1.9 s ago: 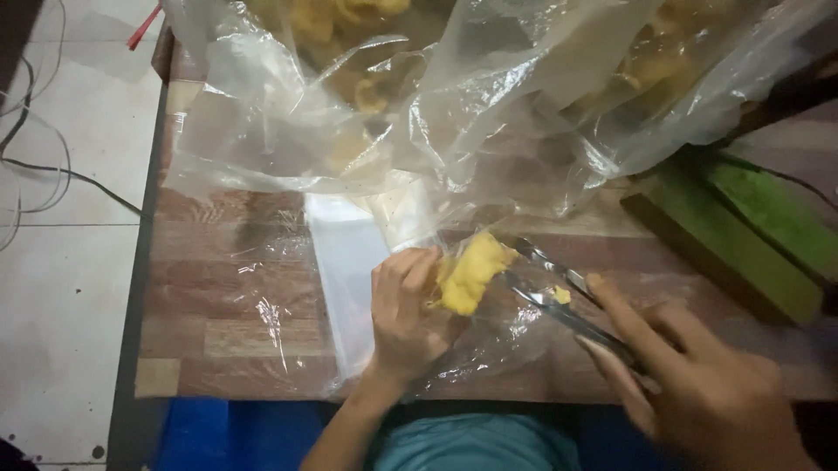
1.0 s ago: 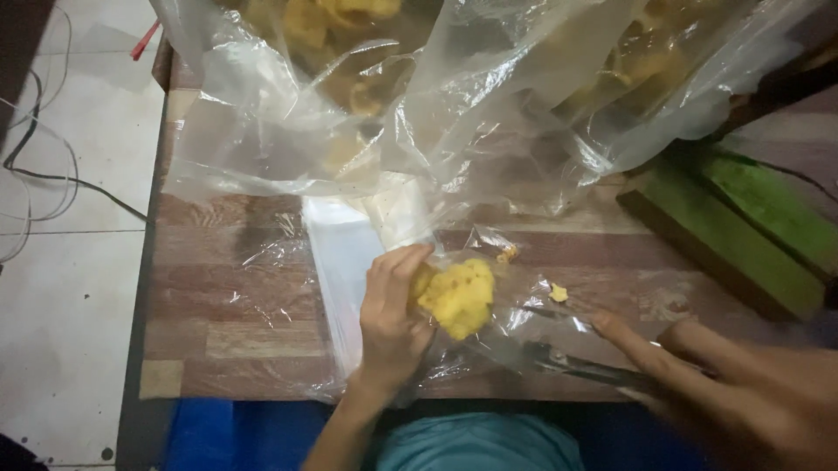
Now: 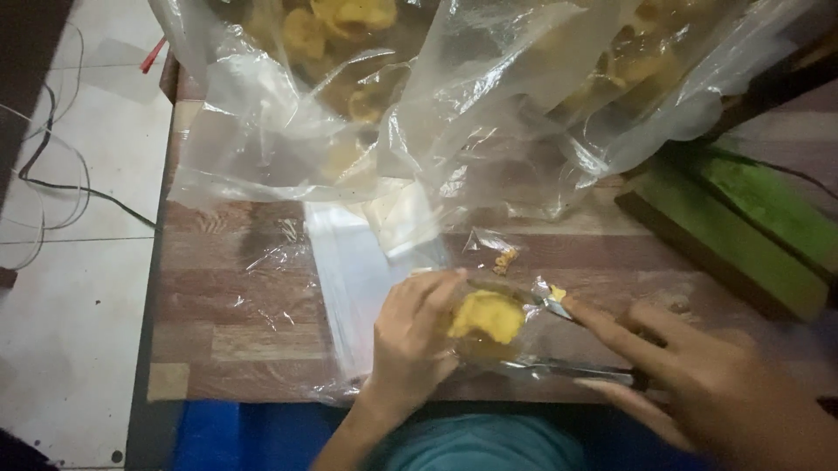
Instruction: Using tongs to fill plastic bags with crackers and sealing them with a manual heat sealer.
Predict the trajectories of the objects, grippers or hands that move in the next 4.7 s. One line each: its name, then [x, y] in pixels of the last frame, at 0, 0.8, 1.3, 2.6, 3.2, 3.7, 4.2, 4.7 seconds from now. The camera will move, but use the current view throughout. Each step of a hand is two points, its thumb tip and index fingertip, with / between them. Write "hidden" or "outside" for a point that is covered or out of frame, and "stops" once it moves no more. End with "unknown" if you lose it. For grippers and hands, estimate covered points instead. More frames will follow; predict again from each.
metal tongs with black tips: [576, 340] [606, 374] [605, 378] [616, 391] [580, 405] [593, 385] [606, 408] [575, 389]
small clear bag of yellow crackers: [487, 323] [472, 329] [469, 326] [471, 326] [471, 323] [468, 311] [466, 322] [463, 326]
left hand: [471, 321]/[460, 278] [480, 334]/[455, 279] [478, 350]/[442, 275] [480, 330]/[447, 287] [498, 345]/[443, 275] [478, 334]/[436, 279] [489, 340]/[449, 282] [513, 355]/[471, 292]
right hand: [597, 397]/[572, 310] [630, 430]/[598, 332] [634, 437]/[602, 336] [647, 445]/[610, 344] [616, 458]/[569, 360] [624, 443]/[587, 343] [651, 468]/[610, 355] [606, 444]/[564, 337]

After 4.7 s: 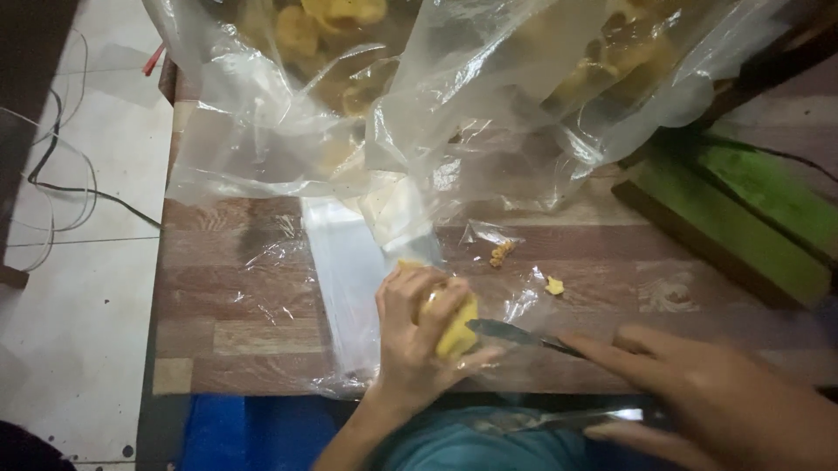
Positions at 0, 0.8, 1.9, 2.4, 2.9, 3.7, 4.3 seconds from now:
metal tongs with black tips: [570, 382] [615, 380] [583, 211] [571, 207] stops
small clear bag of yellow crackers: [456, 321] [456, 315] [505, 336] [523, 238] [520, 238] [515, 231] [507, 223]
left hand: [506, 349]/[462, 286] [484, 324]/[466, 281] [486, 317]/[506, 274] [517, 216]/[507, 174] [494, 218]/[512, 182] [456, 201]/[460, 195] [457, 195]/[449, 172]
right hand: [601, 436]/[559, 331] [646, 439]/[611, 332] [550, 226]/[624, 191] [583, 211]/[588, 152] [563, 207]/[572, 213] [573, 190]/[599, 172] [562, 187]/[570, 166]

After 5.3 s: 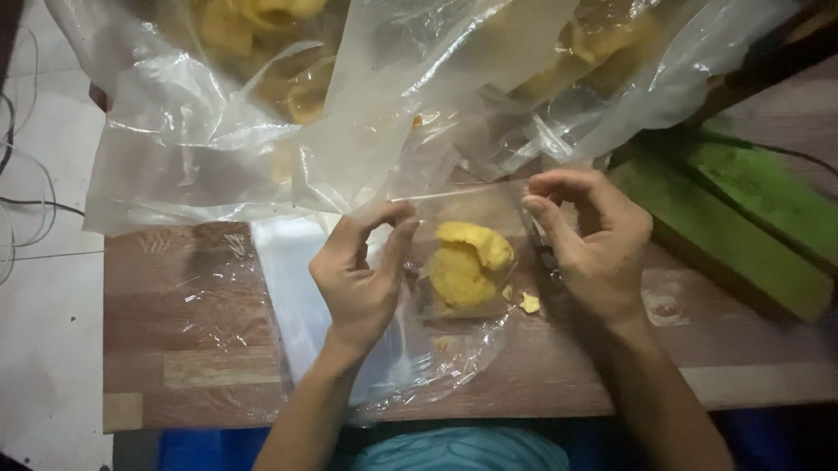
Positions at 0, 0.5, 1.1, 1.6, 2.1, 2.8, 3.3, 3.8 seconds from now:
small clear bag of yellow crackers: [469, 255] [494, 239] [756, 281] outside outside outside outside [747, 416]
left hand: [408, 220]/[403, 209] [438, 231]/[432, 220] [758, 213]/[762, 214] outside outside outside outside [754, 450]/[740, 438]
right hand: [525, 198]/[536, 185] [581, 195]/[586, 193] outside outside outside outside outside outside

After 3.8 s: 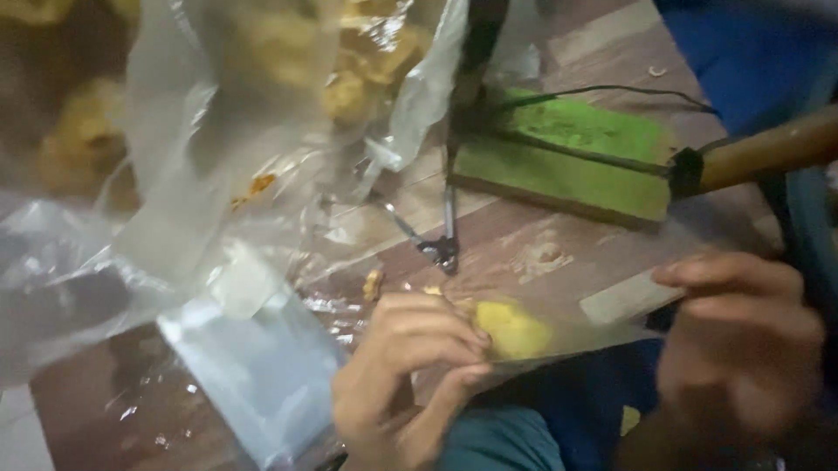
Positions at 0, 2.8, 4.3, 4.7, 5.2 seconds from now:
small clear plastic bag: hidden [221, 412] outside [297, 452] [309, 443]
left hand: [483, 363]/[480, 358] outside outside outside [340, 457]/[333, 463]
right hand: [700, 378]/[695, 308] [299, 431]/[292, 423] outside/[367, 428] [375, 383]/[378, 379] [338, 445]/[347, 436]

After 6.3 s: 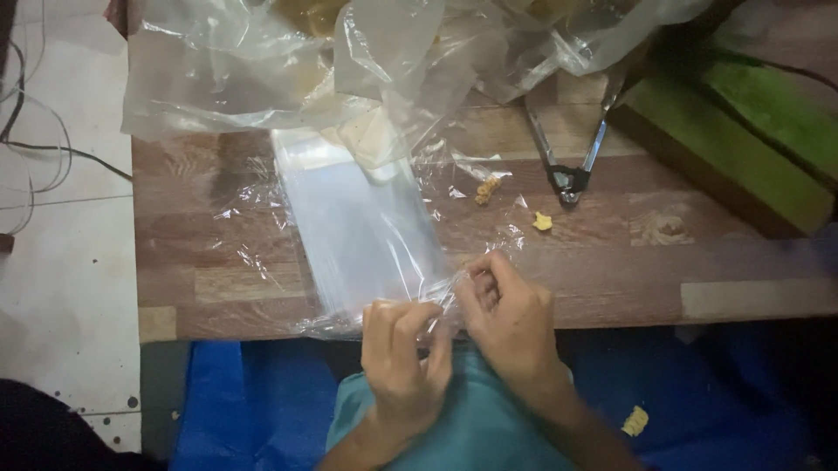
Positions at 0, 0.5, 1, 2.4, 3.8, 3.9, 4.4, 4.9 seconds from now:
metal tongs with black tips: [570, 147] [570, 147] [604, 172] [495, 13] [478, 49] [502, 69] [627, 285] [567, 296]
small clear plastic bag: [432, 288] [409, 252] [401, 237] [409, 235] [402, 228] [400, 224] [397, 222] [407, 218]
curled yellow cracker: hidden hidden hidden hidden hidden hidden [563, 226] [502, 245]
left hand: [435, 310]/[436, 309] [407, 274]/[416, 264] [429, 265]/[427, 252] [443, 262]/[431, 247] [429, 260]/[414, 235] [425, 258]/[409, 233] [431, 243]/[411, 214] [446, 239]/[421, 213]
right hand: [462, 279]/[474, 284] [568, 179]/[621, 162] [582, 200]/[626, 168] [492, 8]/[508, 5] [476, 73]/[482, 22] [493, 94]/[504, 49] [634, 316]/[612, 302] [584, 323]/[548, 310]

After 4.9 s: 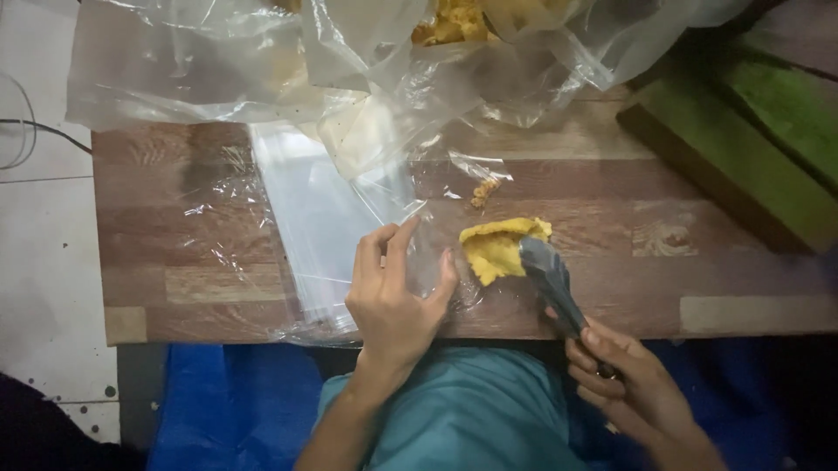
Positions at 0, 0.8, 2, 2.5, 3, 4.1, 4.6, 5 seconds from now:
metal tongs with black tips: [566, 304] [568, 291] [563, 307] [551, 333] [539, 339] [663, 283] [473, 56] [508, 118]
small clear plastic bag: [399, 225] [385, 247] [445, 302] [477, 321] [471, 353] [395, 292] [366, 283] [366, 278]
curled yellow cracker: [500, 249] [502, 241] [478, 284] [471, 314] [445, 370] [389, 288] [355, 288] [352, 285]
left hand: [442, 247]/[416, 220] [484, 287]/[449, 232] [358, 284]/[301, 195] [458, 338]/[458, 294] [490, 348]/[475, 301] [358, 287]/[368, 254] [302, 274]/[337, 257] [301, 268]/[336, 252]
right hand: [583, 337]/[546, 319] [586, 321]/[546, 306] [585, 339]/[560, 299] [579, 366]/[548, 309] [565, 370]/[529, 328] [754, 333]/[778, 226] [494, 73]/[471, 7] [522, 153]/[520, 100]

